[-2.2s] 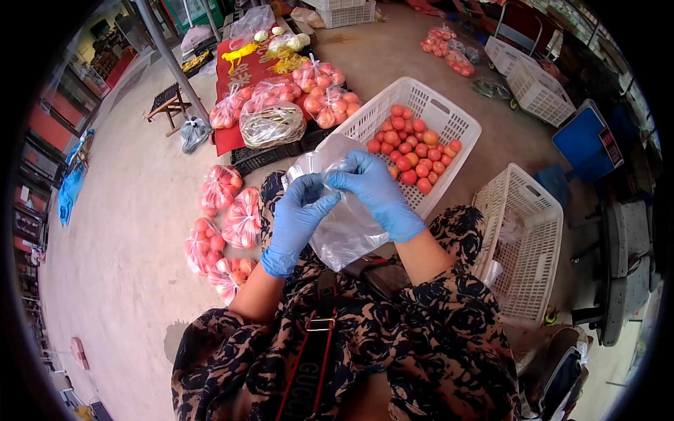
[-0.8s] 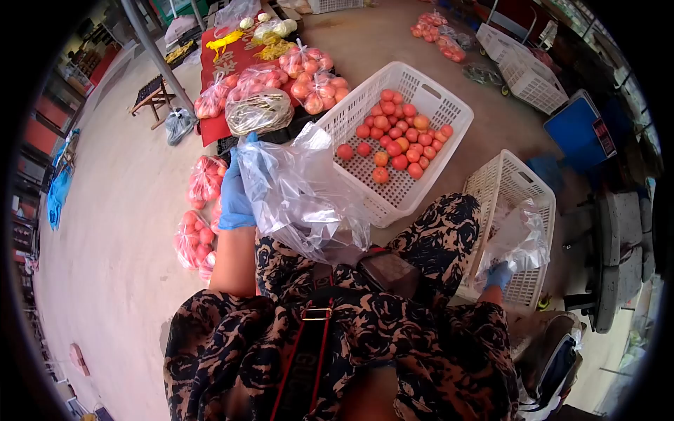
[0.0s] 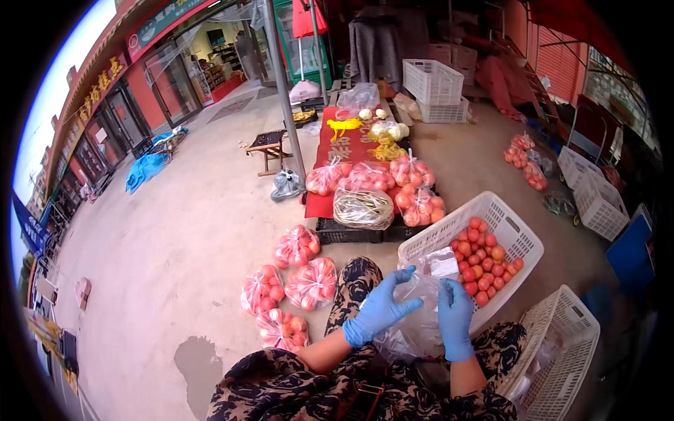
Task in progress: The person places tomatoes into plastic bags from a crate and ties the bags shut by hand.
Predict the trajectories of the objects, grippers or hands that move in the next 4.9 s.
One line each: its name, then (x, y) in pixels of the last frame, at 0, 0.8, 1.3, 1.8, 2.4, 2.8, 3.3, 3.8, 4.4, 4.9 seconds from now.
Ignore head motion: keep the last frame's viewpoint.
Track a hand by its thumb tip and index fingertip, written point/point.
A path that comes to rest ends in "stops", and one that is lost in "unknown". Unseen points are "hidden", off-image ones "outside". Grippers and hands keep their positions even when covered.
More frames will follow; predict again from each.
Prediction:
clear plastic bag: (416, 310) (410, 291) (400, 304) (415, 305) (408, 313) (396, 303) (407, 218) (413, 217) (418, 216) (430, 219)
yellow-orange tomato: (455, 281) (455, 281) (455, 281) (455, 281) (455, 281) (455, 281) (455, 281) (455, 275) (456, 276) (489, 256)
orange-red tomato: (450, 296) (450, 296) (450, 296) (450, 296) (450, 296) (450, 296) (450, 296) (450, 296) (442, 283) (457, 255)
left hand: (416, 299)/(410, 279) (345, 269)/(349, 264) (392, 285)/(395, 278) (359, 269)/(357, 265) (396, 284)/(402, 260) (352, 254)/(361, 256) (365, 183)/(370, 184) (374, 195)/(379, 194) (383, 197)/(388, 196) (401, 200)/(404, 202)
right hand: (443, 290)/(443, 283) (477, 297)/(481, 289) (408, 307)/(415, 290) (473, 276)/(467, 275) (426, 302)/(429, 296) (444, 322)/(446, 324) (463, 277)/(469, 277) (455, 290)/(452, 283) (466, 269)/(451, 272) (477, 241)/(458, 242)

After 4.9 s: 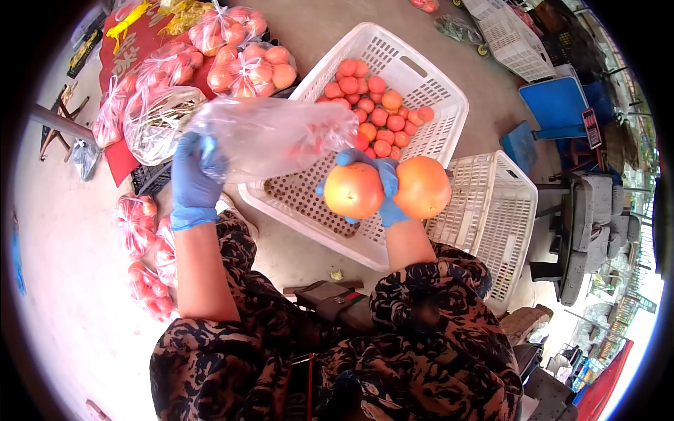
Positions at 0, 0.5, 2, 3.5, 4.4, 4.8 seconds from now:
clear plastic bag: (272, 137) (316, 188) (336, 181) (325, 170) (322, 181) (324, 175)
yellow-orange tomato: (421, 187) hidden (349, 177) stops
orange-red tomato: (354, 191) (318, 184) (340, 185) (340, 185) hidden hidden
red tomato: (294, 156) (294, 156) (340, 150) hidden hidden hidden
red tomato: (318, 146) (318, 146) (347, 139) hidden hidden hidden
red tomato: (366, 157) (366, 157) hidden hidden (315, 185) (320, 189)
red tomato: (358, 142) (358, 142) hidden (337, 161) (302, 200) (302, 196)
left hand: (195, 132)/(202, 134) (297, 170)/(301, 178) (311, 181)/(303, 190) (285, 173)/(283, 173) (285, 169)/(278, 182) (284, 170)/(278, 182)
right hand: (394, 166)/(347, 164) (318, 178)/(324, 166) (351, 126)/(338, 136) (335, 159)/(352, 148) (325, 168)/(307, 182) (323, 173)/(317, 180)

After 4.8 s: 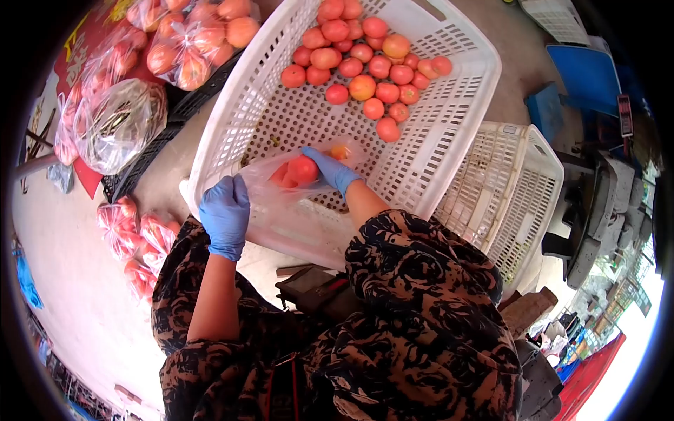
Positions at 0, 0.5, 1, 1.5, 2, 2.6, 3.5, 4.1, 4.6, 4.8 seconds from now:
clear plastic bag: (295, 174) (308, 165) (301, 154) (284, 173) (297, 163) (294, 152) (289, 168) (298, 178) (307, 166) (312, 161)
red tomato: (302, 169) (313, 143) stops
red tomato: (388, 129) (375, 131) (360, 133) (342, 136) hidden hidden hidden hidden hidden hidden
red tomato: (374, 108) (374, 108) (372, 107) (313, 136) (294, 166) hidden hidden hidden hidden hidden
orange tomato: (362, 87) (362, 87) (362, 87) (362, 87) (362, 87) (357, 80) (312, 121) (265, 173) (270, 169) (273, 168)
red tomato: (337, 94) (337, 94) (337, 94) (337, 94) (337, 94) (334, 89) (260, 171) hidden hidden hidden
left hand: (239, 177)/(234, 193) (238, 178)/(234, 194) (238, 177)/(234, 193) (239, 176)/(234, 194) (241, 178)/(236, 194) (240, 177)/(235, 193) (239, 175)/(234, 190) (238, 166)/(235, 180) (266, 175)/(259, 180) (278, 167)/(272, 155)
right hand: (304, 150)/(300, 156) (373, 111)/(379, 116) (360, 100)/(384, 112) (321, 147)/(328, 131) (282, 187)/(294, 179) (328, 101)/(345, 78) (267, 184)/(268, 176) (361, 193)/(385, 188) (339, 150)/(362, 150) (352, 141)/(357, 138)

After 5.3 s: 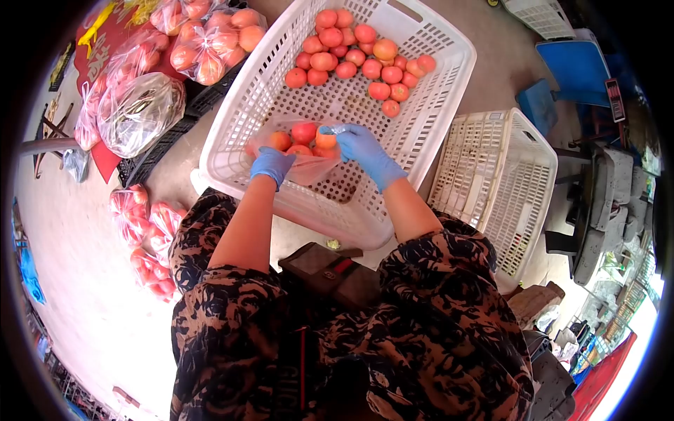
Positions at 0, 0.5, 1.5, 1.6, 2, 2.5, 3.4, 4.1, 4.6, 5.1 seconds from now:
clear plastic bag: (300, 149) (308, 148) (304, 127) (302, 126) (285, 117) (280, 103) (308, 128) (312, 117) (294, 114) (294, 114)
yellow-orange tomato: (326, 139) (338, 132) (322, 105) (318, 105) (310, 97) (311, 102) (385, 130) (376, 114) (319, 142) (319, 140)
orange tomato: (279, 141) (286, 139) (280, 124) (275, 127) hidden hidden hidden hidden hidden hidden
left hand: (290, 156)/(268, 147) (268, 164)/(264, 152) (236, 138)/(245, 130) (236, 143)/(245, 135) (251, 129)/(261, 124) (249, 122)/(257, 116) (264, 151)/(268, 136) (280, 118)/(290, 119) (321, 138)/(314, 142) (301, 124)/(306, 135)
right hand: (337, 133)/(325, 133) (356, 149)/(340, 142) (376, 119)/(366, 111) (376, 111)/(370, 99) (301, 121)/(299, 120) (310, 109)/(313, 92) (419, 112)/(360, 118) (401, 98)/(357, 110) (339, 117)/(310, 132) (339, 114)/(312, 130)

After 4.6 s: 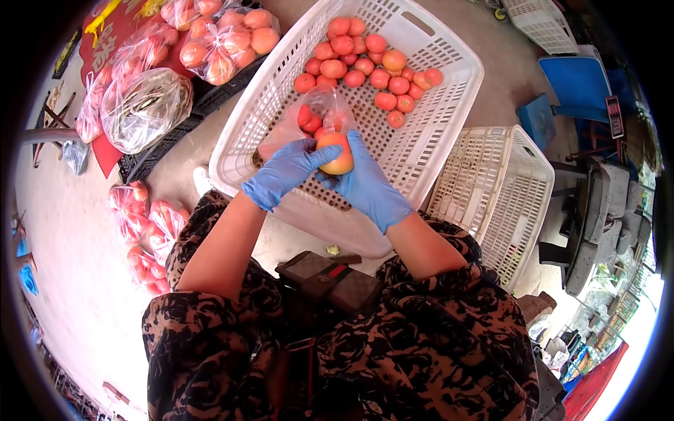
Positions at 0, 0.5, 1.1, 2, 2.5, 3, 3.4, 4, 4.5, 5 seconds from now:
clear plastic bag: (307, 124) (307, 124) (323, 152) (323, 140) (306, 161) (308, 133) (313, 132) (305, 117) stops
yellow-orange tomato: (335, 154) (335, 152) (422, 243) (498, 392) (362, 189) (293, 165) stops
pale red tomato: (333, 68) (333, 68) (333, 68) (333, 68) (333, 68) (333, 68) (333, 68) (330, 68) (356, 98) hidden
red tomato: (326, 82) (326, 82) (326, 82) (326, 82) (326, 82) (326, 82) (326, 82) (323, 82) (328, 109) (274, 164)
left hand: (337, 151)/(327, 152) (317, 134)/(320, 144) (283, 137)/(286, 133) (270, 127)/(281, 116) (268, 169)/(267, 176) (258, 158)/(255, 170) (257, 159)/(253, 173) (259, 159)/(258, 164) stops
right hand: (354, 130)/(324, 143) (355, 127)/(326, 141) (462, 223)/(410, 212) (499, 404)/(505, 386) (364, 189)/(354, 171) (284, 167)/(297, 161) (307, 122)/(307, 133) (335, 57)/(330, 73) (339, 101)/(325, 96) (278, 146)/(284, 152)

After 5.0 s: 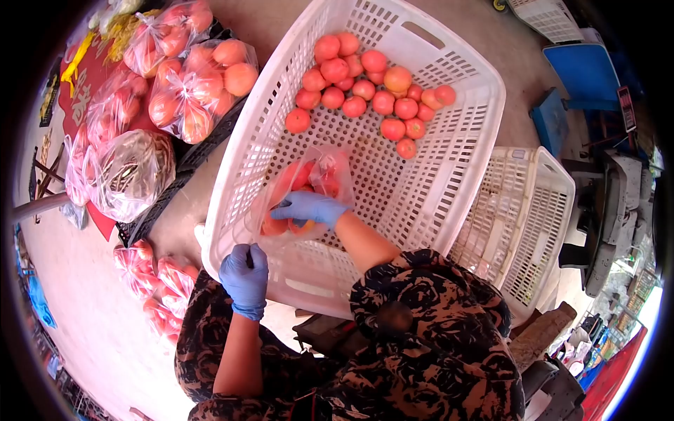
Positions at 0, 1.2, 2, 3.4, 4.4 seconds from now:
large orange tomato: (398, 79) (398, 79) (402, 77) (321, 202) (321, 202)
right hand: (276, 215)/(284, 215) (349, 110)/(358, 103) (392, 79)/(403, 79) (261, 202)/(269, 198) (353, 122)/(369, 107)

